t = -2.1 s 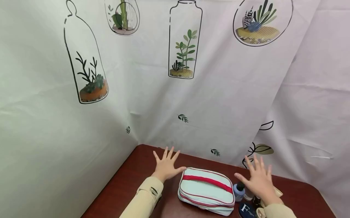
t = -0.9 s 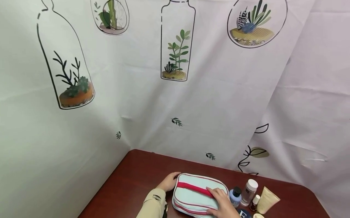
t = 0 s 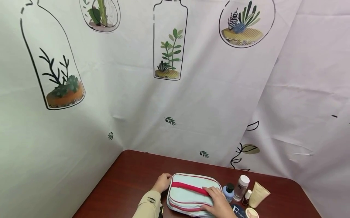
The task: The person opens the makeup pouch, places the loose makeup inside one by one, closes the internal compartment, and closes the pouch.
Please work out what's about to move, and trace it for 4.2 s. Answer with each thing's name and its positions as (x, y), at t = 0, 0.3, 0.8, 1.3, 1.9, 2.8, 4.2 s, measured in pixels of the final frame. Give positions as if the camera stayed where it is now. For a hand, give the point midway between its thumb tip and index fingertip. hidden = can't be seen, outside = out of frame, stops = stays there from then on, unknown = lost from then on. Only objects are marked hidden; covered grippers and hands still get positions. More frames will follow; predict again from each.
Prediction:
left hand: (170, 180) (168, 181) (165, 186) (164, 192) (164, 194) (164, 201) (171, 201)

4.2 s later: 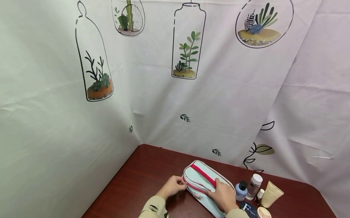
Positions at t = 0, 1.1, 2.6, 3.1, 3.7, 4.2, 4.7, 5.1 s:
left hand: (183, 191) (192, 197) (191, 190) (193, 194) (193, 200) (195, 205) (197, 209) (197, 208)
right hand: (209, 192) (205, 190) (208, 194) (209, 190) (207, 188) (207, 188) (209, 192) (225, 206)

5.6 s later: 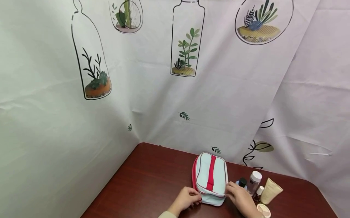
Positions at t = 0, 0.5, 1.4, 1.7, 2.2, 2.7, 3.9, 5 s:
light blue makeup pouch with red trim: (210, 179) (209, 177) (206, 176) (206, 176) (206, 175) (207, 175) (208, 185) (208, 191)
left hand: (200, 202) (203, 202) (211, 208) (209, 208) (209, 205) (212, 206) (187, 181) (181, 179)
right hand: (224, 199) (221, 196) (214, 196) (216, 192) (213, 192) (212, 194) (205, 206) (227, 194)

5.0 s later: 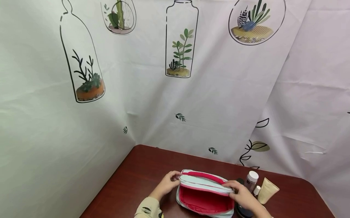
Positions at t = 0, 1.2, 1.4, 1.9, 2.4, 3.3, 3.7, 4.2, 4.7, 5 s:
small brown bottle with white cap: (256, 193) (256, 193) (256, 193) (256, 193) (256, 194) (256, 190) (259, 183) (261, 177) (253, 172) (243, 170)
left hand: (178, 181) (186, 162) (185, 163) (184, 162) (184, 162) (184, 163) (185, 163) stops
right hand: (225, 195) (234, 173) (241, 178) (261, 182) (260, 192) (260, 187) (264, 179) (265, 173) (256, 166) (246, 165)

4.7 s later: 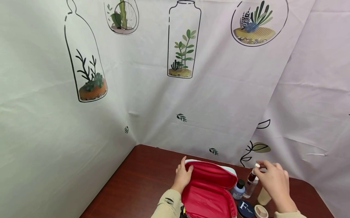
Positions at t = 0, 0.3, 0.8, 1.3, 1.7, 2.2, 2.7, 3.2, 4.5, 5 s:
small brown bottle with white cap: (254, 173) (244, 171) (234, 171) (227, 171) (217, 171) (209, 169) (204, 169) (199, 171) (193, 173) (192, 173)
right hand: (257, 168) (247, 166) (236, 167) (229, 167) (218, 168) (210, 168) (205, 169) (201, 171) (194, 176) (192, 179)

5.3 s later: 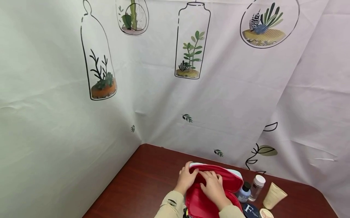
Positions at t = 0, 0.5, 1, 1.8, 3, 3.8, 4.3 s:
round navy compact with letter F: (250, 211) (251, 211) (251, 211) (249, 211) (238, 200) (233, 194) (226, 191)
right hand: (198, 180) (227, 185) (246, 211) (245, 213) (232, 203) (226, 195) (223, 188)

